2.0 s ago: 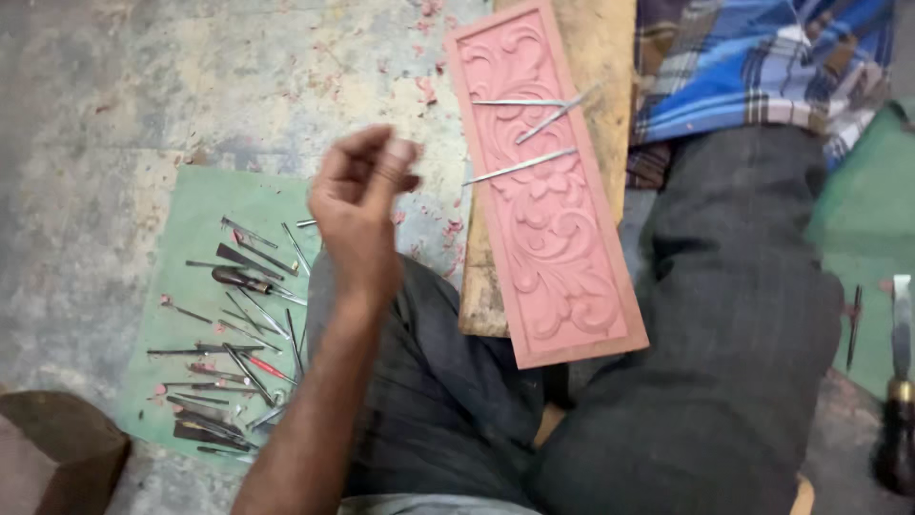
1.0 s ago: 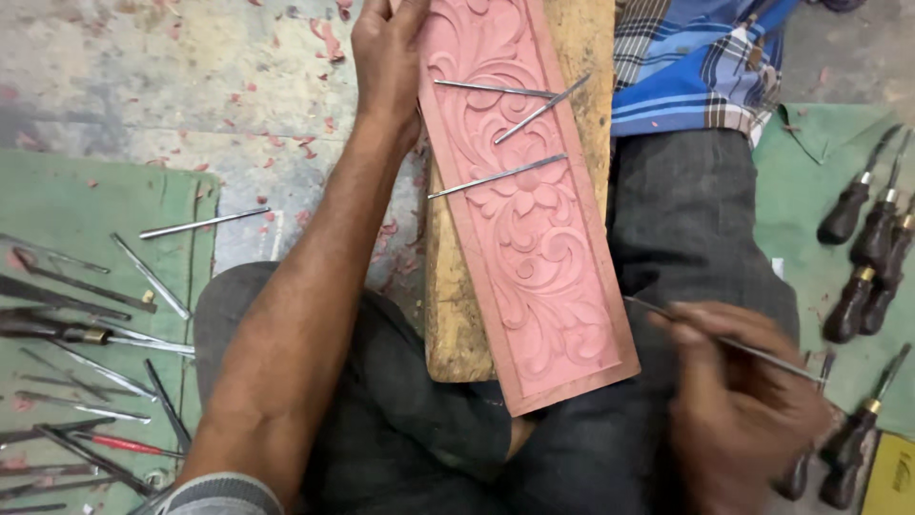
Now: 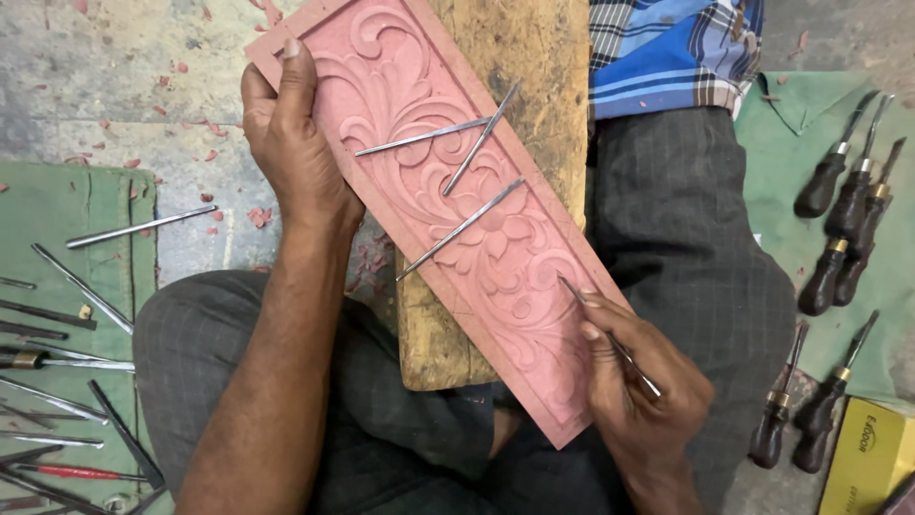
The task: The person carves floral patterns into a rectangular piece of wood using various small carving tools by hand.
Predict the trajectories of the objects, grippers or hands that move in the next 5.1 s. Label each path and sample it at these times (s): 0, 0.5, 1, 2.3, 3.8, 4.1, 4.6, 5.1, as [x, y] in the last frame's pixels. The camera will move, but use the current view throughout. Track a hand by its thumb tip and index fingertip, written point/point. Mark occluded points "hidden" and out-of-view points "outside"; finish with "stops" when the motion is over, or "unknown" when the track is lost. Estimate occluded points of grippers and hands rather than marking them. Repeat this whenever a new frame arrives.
pink carved wooden panel: [460, 205] [457, 207] [453, 208] [455, 209] [458, 208] [460, 203] [475, 199] [483, 203]
thin dark metal carving chisel: [610, 338] [611, 340] [605, 344] [677, 350] [649, 323] [679, 355] [699, 358] [705, 393]
left hand: [289, 49]/[298, 48] [289, 56]/[301, 47] [290, 61]/[304, 53] [287, 51]/[301, 54] [291, 50]/[306, 59] [292, 49]/[305, 49] [304, 48]/[313, 58] [319, 55]/[320, 56]
right hand: [590, 319]/[596, 302] [588, 320]/[592, 307] [589, 325]/[590, 312] [645, 332]/[646, 314] [628, 316]/[624, 298] [650, 339]/[645, 320] [676, 353]/[673, 331] [682, 378]/[683, 361]

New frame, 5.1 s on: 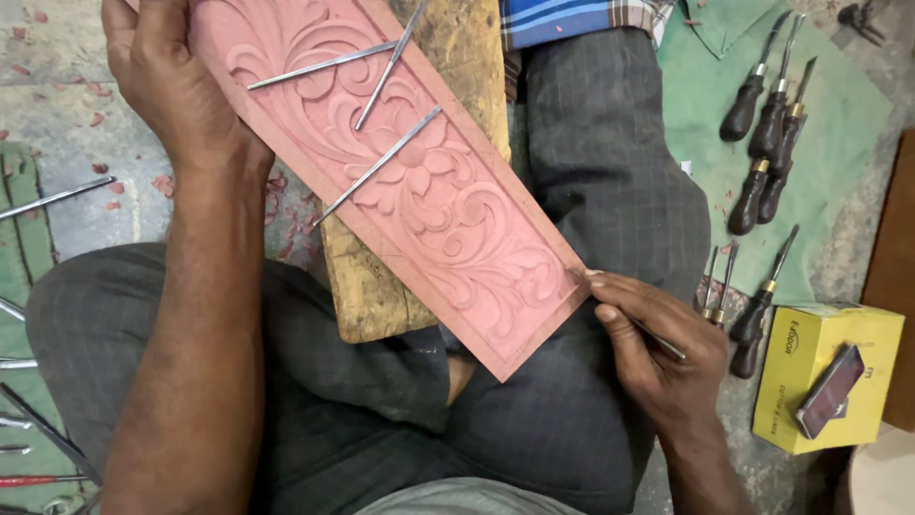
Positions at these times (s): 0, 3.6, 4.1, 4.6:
thin dark metal carving chisel: [626, 315] [605, 316] [600, 304] [606, 314]
right hand: [605, 304]/[605, 287] [577, 306]/[572, 296] [577, 299]/[575, 288] [573, 311]/[574, 298]

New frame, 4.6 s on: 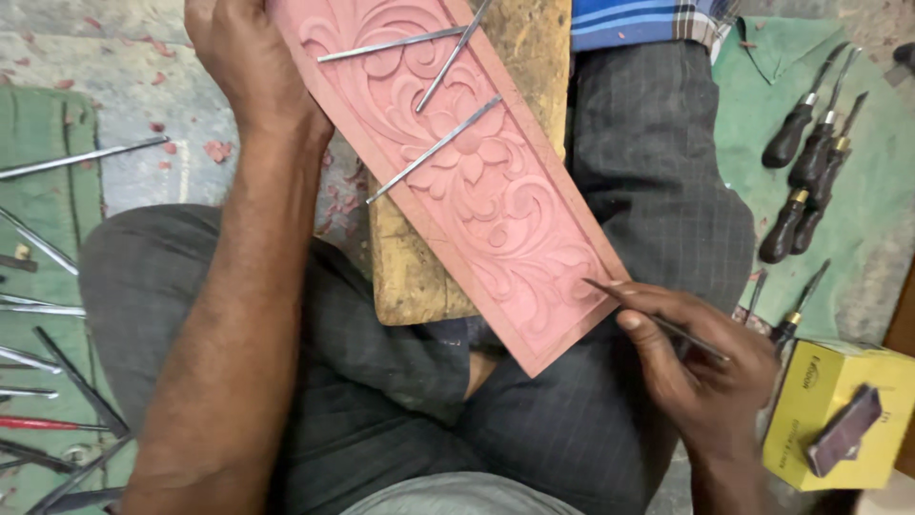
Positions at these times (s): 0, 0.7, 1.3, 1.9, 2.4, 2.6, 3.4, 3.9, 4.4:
pink carved wooden panel: [440, 126] [405, 137] [405, 141] [404, 139] [401, 136] [404, 138] [432, 97] [427, 58] [442, 28]
thin dark metal carving chisel: [656, 319] [628, 319] [632, 321] [631, 325] [629, 321] [627, 322] [663, 232] [585, 179] [530, 177]
left hand: outside outside outside outside outside outside outside [482, 279]/[356, 140] [431, 258]/[353, 86]
right hand: [621, 312]/[625, 300] [609, 306]/[614, 291] [610, 304]/[612, 296] [605, 306]/[608, 299] [603, 302]/[611, 295] [602, 303]/[610, 294] [636, 250]/[657, 231] [573, 203]/[572, 180] [522, 204]/[517, 184]

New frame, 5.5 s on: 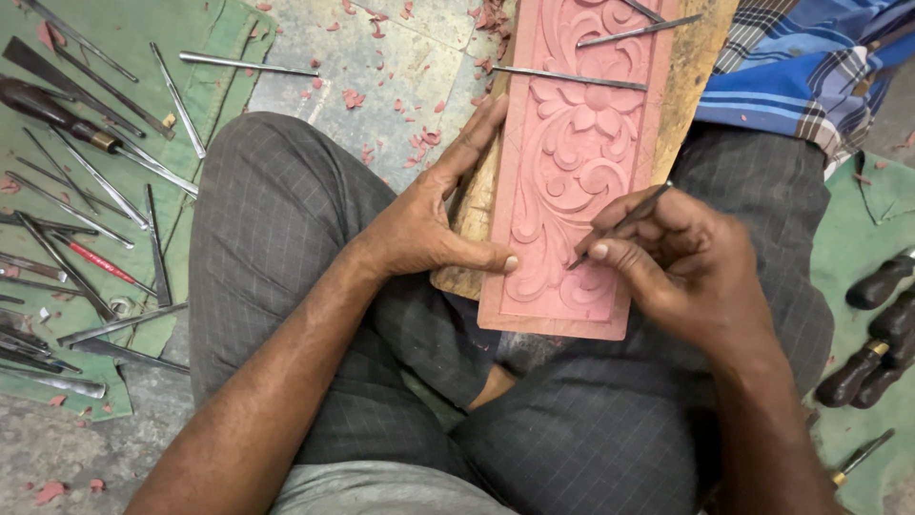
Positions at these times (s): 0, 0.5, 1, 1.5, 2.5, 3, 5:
pink carved wooden panel: [589, 83] [587, 82] [586, 82] [585, 85] [586, 81] [590, 90] [867, 402]
thin dark metal carving chisel: [620, 225] [629, 224] [632, 238] [634, 283] [615, 346] [653, 328] hidden
left hand: [511, 268]/[503, 105] [511, 267]/[501, 104] [510, 268]/[501, 105] [510, 270]/[501, 107] [508, 266]/[497, 104] [510, 326]/[501, 137] [685, 447]/[660, 417]
right hand: [600, 242]/[607, 226] [603, 247]/[610, 233] [607, 257]/[614, 241] [603, 282]/[620, 275] [593, 326]/[611, 331] [664, 337]/[681, 325] [787, 317]/[828, 299]

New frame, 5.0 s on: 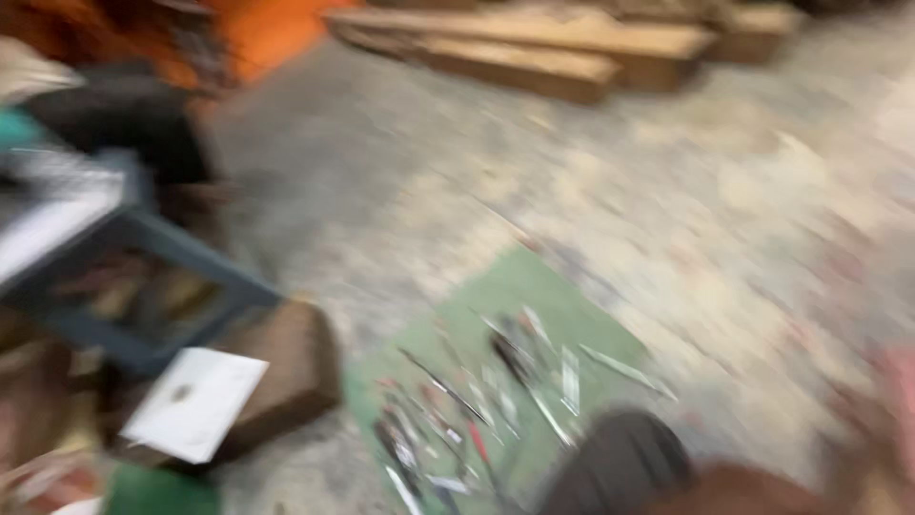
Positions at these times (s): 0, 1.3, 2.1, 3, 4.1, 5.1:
pink carved wooden panel: [898, 408] [898, 408] [674, 273] [673, 269] [670, 268] [663, 276]
thin dark metal carving chisel: hidden outside [775, 484] [771, 475] [765, 495] [761, 489]
left hand: [765, 474]/[737, 453] [638, 350]/[602, 264] [643, 366]/[615, 247] [642, 363]/[613, 245] [640, 365]/[610, 247] [637, 373]/[606, 250]
right hand: [808, 352]/[828, 331] [817, 494]/[832, 486] [743, 456]/[755, 448] [737, 453]/[747, 440] [729, 462]/[739, 449] [725, 457]/[736, 450]

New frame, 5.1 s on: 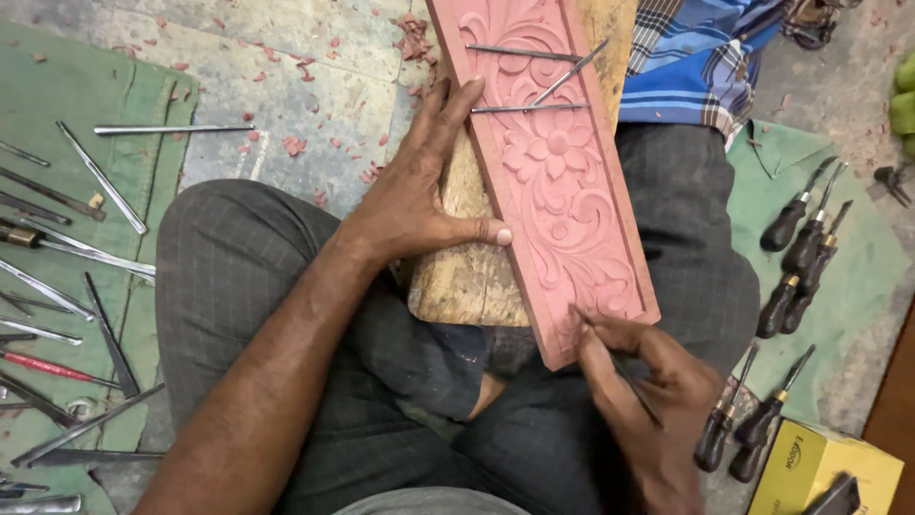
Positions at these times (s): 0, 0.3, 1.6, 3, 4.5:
pink carved wooden panel: [543, 122] [538, 122] [539, 125] [540, 125] [588, 132]
thin dark metal carving chisel: [618, 365] [614, 351] [625, 359] [589, 370] [710, 365]
left hand: [506, 250]/[474, 83] [505, 249]/[472, 84] [510, 253]/[476, 86] [507, 254]/[477, 86] [516, 309]/[450, 186]
right hand: [588, 336]/[599, 327] [591, 323]/[601, 307] [597, 332]/[605, 316] [561, 337]/[571, 329] [674, 356]/[692, 350]

